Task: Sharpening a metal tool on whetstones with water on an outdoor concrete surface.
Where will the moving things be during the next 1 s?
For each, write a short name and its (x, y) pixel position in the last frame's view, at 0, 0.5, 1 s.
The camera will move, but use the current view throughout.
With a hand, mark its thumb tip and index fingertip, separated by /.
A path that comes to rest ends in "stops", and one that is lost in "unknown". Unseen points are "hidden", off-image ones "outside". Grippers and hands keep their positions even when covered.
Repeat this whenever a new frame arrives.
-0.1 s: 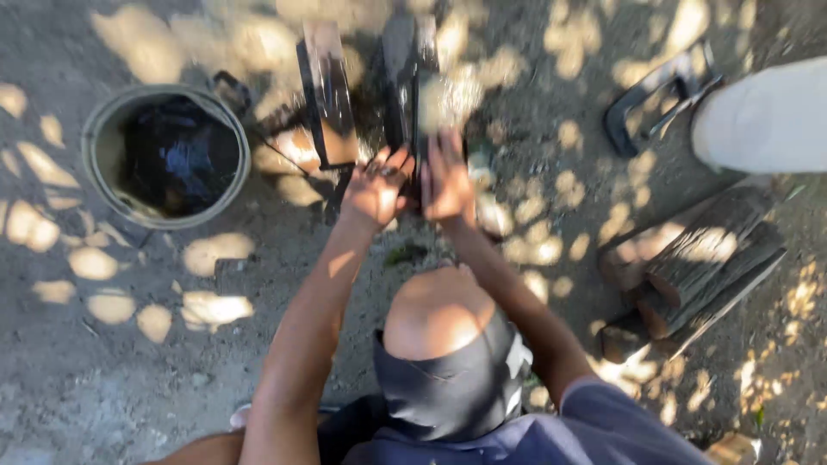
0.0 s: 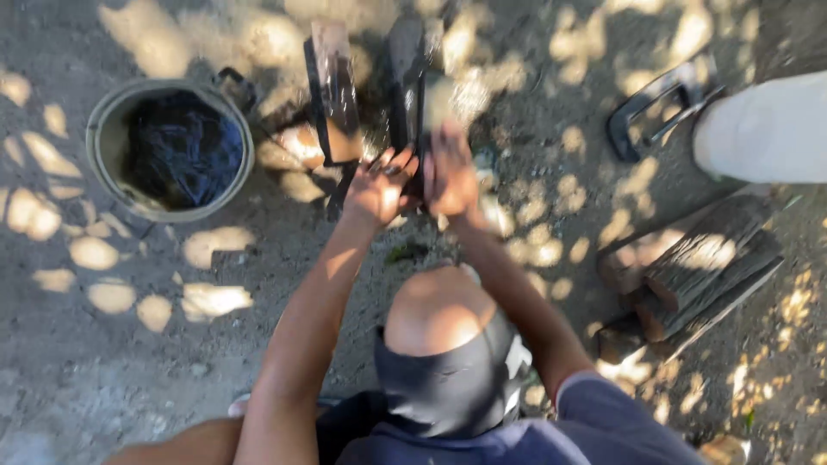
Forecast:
rectangular gray whetstone: (439, 116) (438, 73) (433, 129)
right hand: (429, 153)/(437, 121) (424, 100)/(436, 65) (424, 161)/(432, 123)

